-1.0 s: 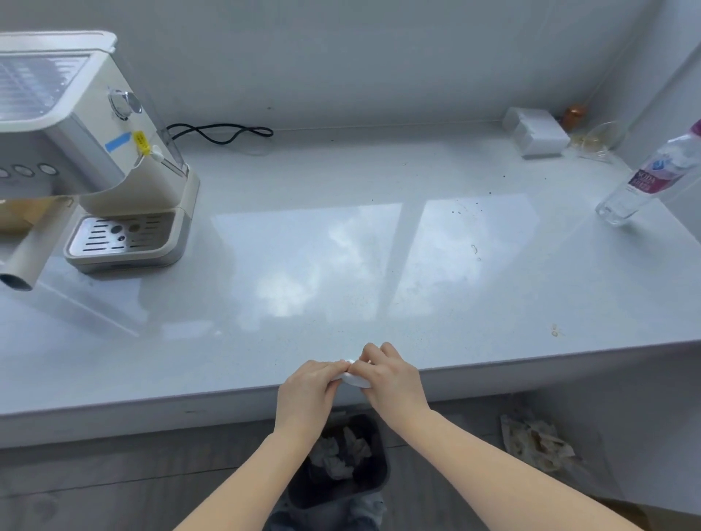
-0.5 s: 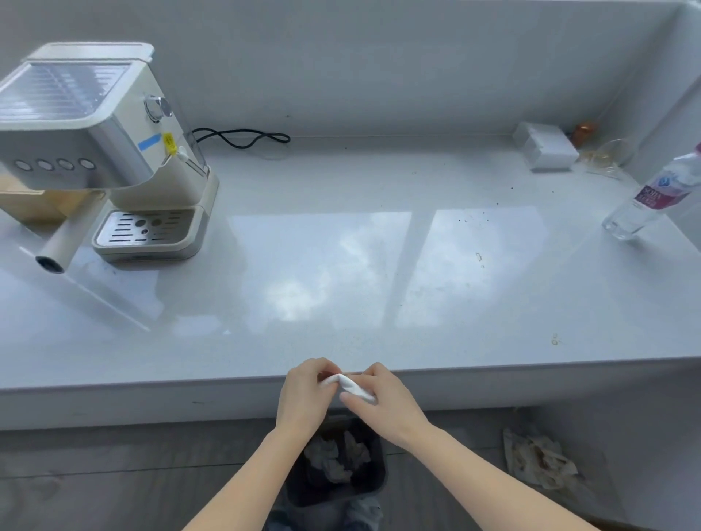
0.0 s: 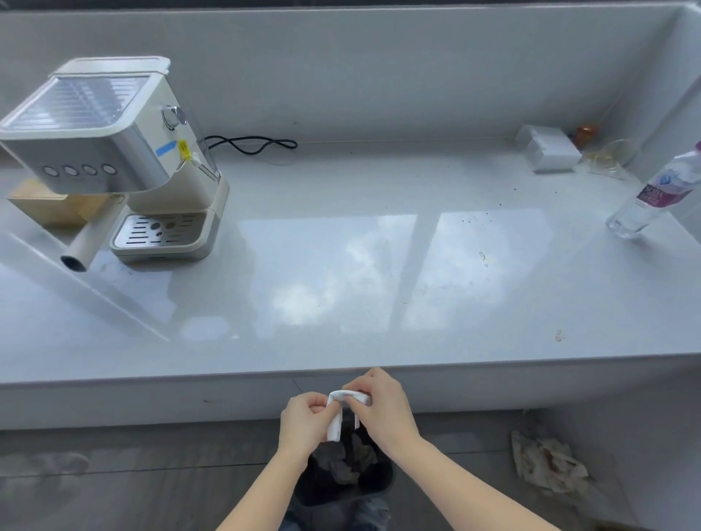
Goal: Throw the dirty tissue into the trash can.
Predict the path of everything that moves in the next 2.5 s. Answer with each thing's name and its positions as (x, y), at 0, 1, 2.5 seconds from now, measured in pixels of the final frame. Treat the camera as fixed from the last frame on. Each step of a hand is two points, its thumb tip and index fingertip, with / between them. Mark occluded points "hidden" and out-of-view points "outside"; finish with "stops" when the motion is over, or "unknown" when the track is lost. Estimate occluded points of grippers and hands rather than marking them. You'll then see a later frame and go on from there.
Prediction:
white crumpled tissue: (343, 403) (353, 447) (352, 441)
left hand: (339, 400)/(337, 413) (356, 431)/(350, 437) (331, 449)/(323, 436)
right hand: (342, 393)/(339, 396) (365, 423)/(358, 445) (352, 467)/(358, 462)

